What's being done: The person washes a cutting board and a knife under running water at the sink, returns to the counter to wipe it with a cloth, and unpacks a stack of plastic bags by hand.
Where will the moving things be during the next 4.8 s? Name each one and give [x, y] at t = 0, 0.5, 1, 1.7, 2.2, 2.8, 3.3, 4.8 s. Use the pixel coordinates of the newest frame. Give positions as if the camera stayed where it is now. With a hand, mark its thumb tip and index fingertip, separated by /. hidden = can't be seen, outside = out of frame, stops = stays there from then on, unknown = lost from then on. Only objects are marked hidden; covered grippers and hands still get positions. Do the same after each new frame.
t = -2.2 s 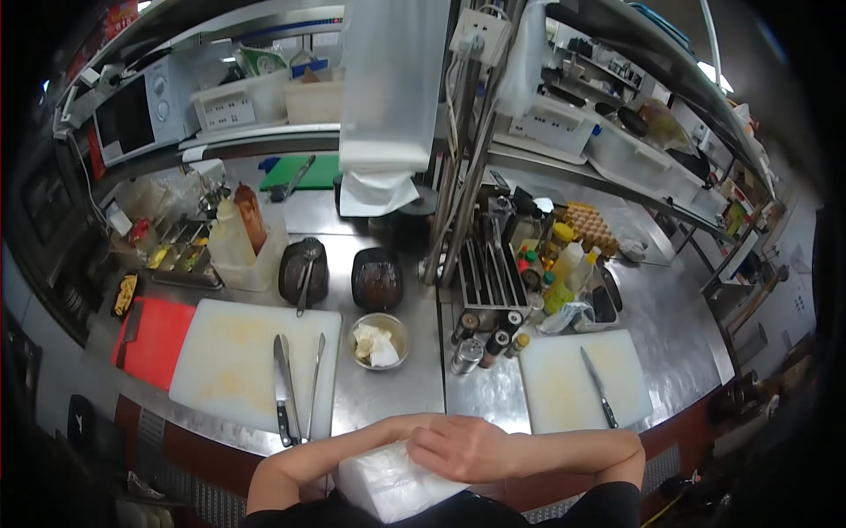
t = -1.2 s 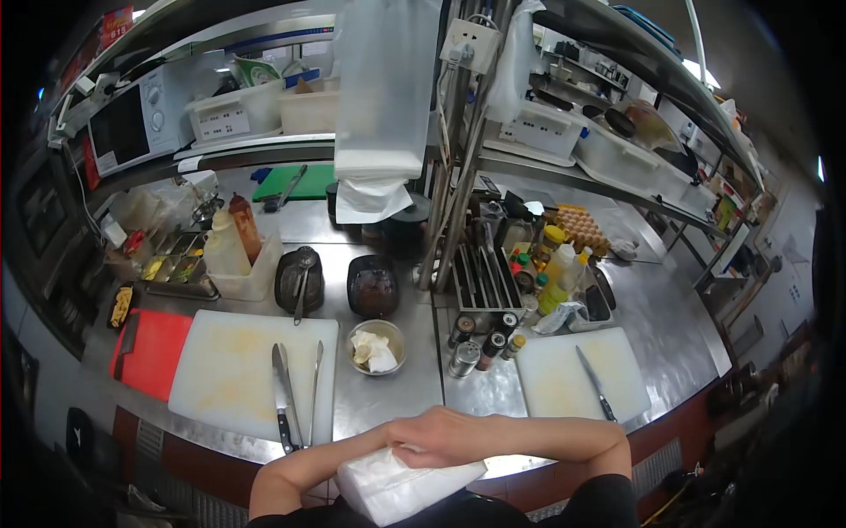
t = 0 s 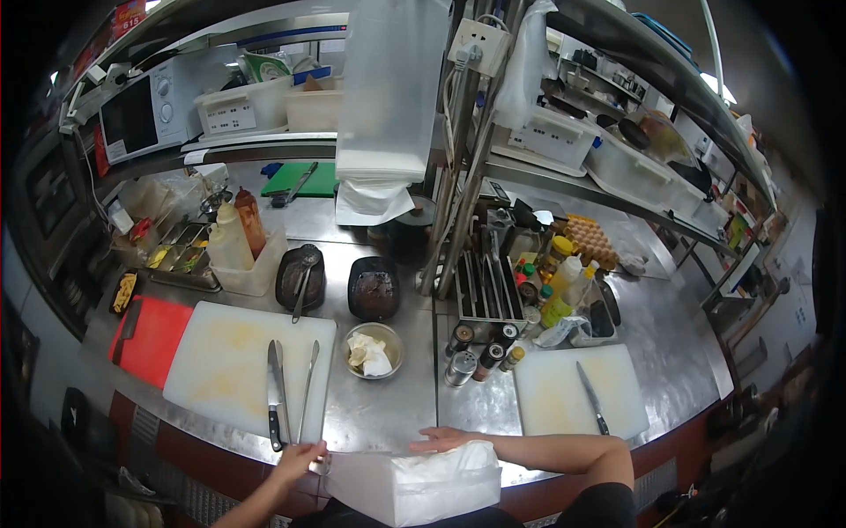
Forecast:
full white pack of paper towels: [416, 486] [377, 489] [320, 415] [215, 354] [208, 368] [206, 382] [191, 388] [269, 280]
nearly empty translucent bag of paper towels: [387, 112] [387, 112] [387, 112] [384, 99] [385, 84] [389, 43] [330, 108] [222, 246]
left hand: [326, 441]/[325, 447] [289, 443]/[318, 446] [253, 372]/[266, 371] [173, 357]/[179, 330] [164, 367]/[174, 344] [161, 385]/[166, 363] [143, 387]/[162, 379] [231, 308]/[236, 256]
right hand: [412, 453]/[412, 441] [380, 443]/[370, 457] [332, 389]/[325, 337] [407, 70]/[426, 76] outside outside outside [313, 180]/[310, 187]

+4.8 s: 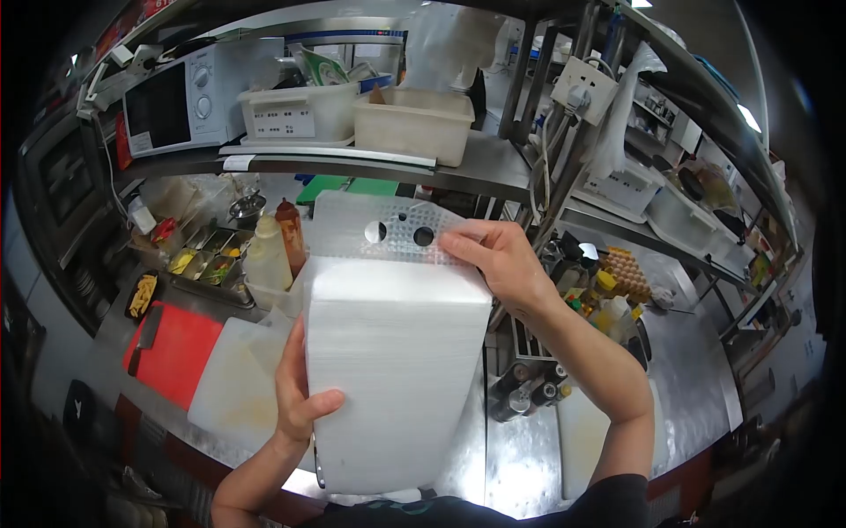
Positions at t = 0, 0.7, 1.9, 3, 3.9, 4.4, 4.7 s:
full white pack of paper towels: [393, 363] [472, 124] [476, 88] [432, 129] hidden hidden hidden
nearly empty translucent bag of paper towels: [280, 323] [280, 323] [280, 323] [331, 376] [503, 148] [491, 130] [497, 137]
left hand: [336, 393]/[319, 310] [409, 196]/[410, 169] [415, 123]/[421, 107] [274, 346]/[275, 345] [338, 373]/[333, 355] [313, 377]/[317, 375] [323, 377]/[329, 376]
right hand: [442, 238]/[430, 243] outside/[538, 8] outside [394, 340]/[395, 323] outside outside outside

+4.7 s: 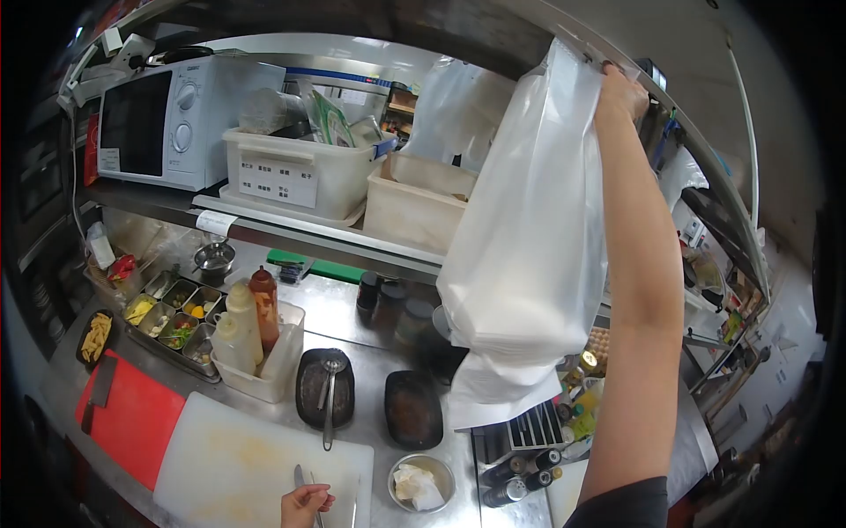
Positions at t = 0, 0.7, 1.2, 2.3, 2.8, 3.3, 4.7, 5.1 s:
nearly empty translucent bag of paper towels: [531, 240] [519, 288] [519, 288] hidden hidden hidden hidden hidden
full white pack of paper towels: hidden hidden hidden hidden hidden hidden [168, 174] [208, 204]
left hand: [322, 492]/[326, 489] outside unknown
right hand: [603, 57]/[608, 68] [656, 168]/[675, 144] outside unknown

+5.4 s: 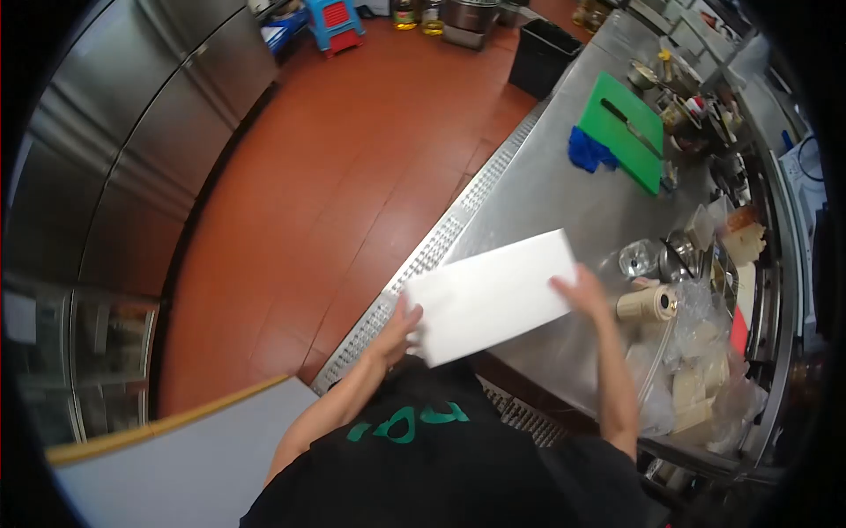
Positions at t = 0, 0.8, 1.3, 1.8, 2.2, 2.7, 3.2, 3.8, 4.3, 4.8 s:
full white pack of paper towels: [489, 297] [273, 7] outside outside outside outside [625, 1] [637, 0] stops
right hand: [553, 280]/[568, 269] [294, 44]/[323, 9] outside outside outside outside [612, 10]/[627, 15] [638, 14]/[641, 15] stops

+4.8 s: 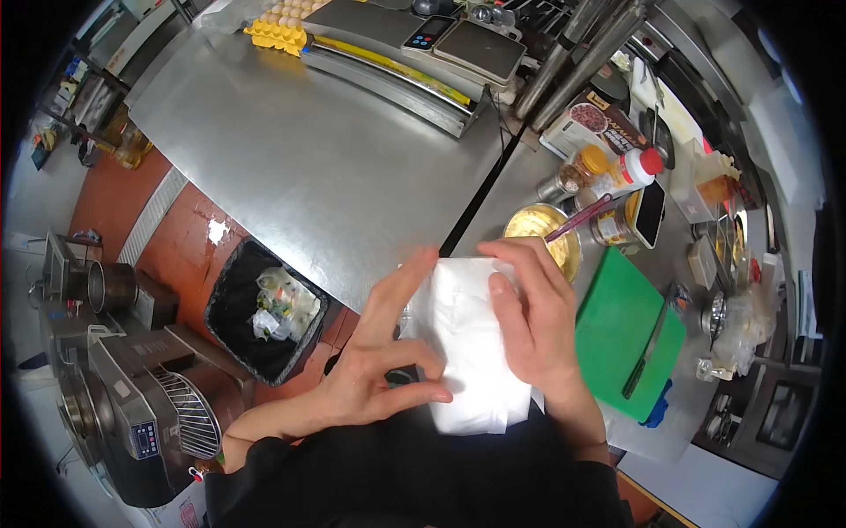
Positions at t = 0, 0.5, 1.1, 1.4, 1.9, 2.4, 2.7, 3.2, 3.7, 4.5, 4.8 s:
full white pack of paper towels: [472, 346] [466, 337] [469, 335] [471, 339] [478, 339] [480, 342] [472, 344] [459, 348] [463, 347] [490, 332] [494, 315]
left hand: [450, 391]/[453, 341] [448, 372]/[452, 321] [457, 367]/[443, 311] [479, 357]/[449, 313] [466, 364]/[450, 317] [457, 363]/[437, 325] [445, 346]/[452, 304] [445, 370]/[459, 271] [453, 370]/[474, 290] [473, 379]/[486, 305] [468, 356]/[488, 314]
right hand: [491, 283]/[494, 253] [485, 282]/[486, 250] [486, 279]/[490, 245] [484, 281]/[489, 246] [482, 285]/[497, 247] [477, 283]/[493, 247] [491, 316]/[474, 300] [489, 340]/[478, 327] [486, 376]/[507, 352] [507, 428]/[535, 410] [502, 409]/[539, 398]

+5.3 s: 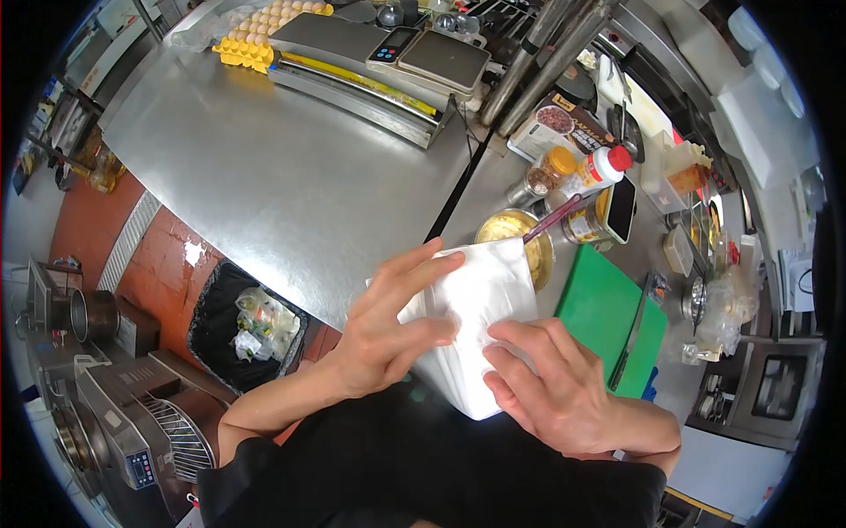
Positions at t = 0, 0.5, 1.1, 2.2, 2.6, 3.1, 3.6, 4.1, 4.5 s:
full white pack of paper towels: [473, 327] [465, 333] [484, 328] [491, 320] [499, 319] [507, 313] [510, 308] [513, 294] [512, 284]
left hand: [445, 342]/[445, 327] [436, 370]/[436, 340] [476, 383]/[462, 333] [496, 365]/[480, 315] [509, 361]/[491, 310] [507, 350]/[489, 305] [513, 346]/[502, 305] [519, 332]/[506, 294] [522, 314]/[503, 278]
right hand: [507, 376]/[507, 357] [500, 384]/[498, 375] [500, 367]/[511, 360] [515, 336]/[534, 316] [546, 330]/[533, 287] [552, 323]/[552, 289] [555, 327]/[559, 294] [553, 299]/[565, 282] [524, 277]/[542, 265]

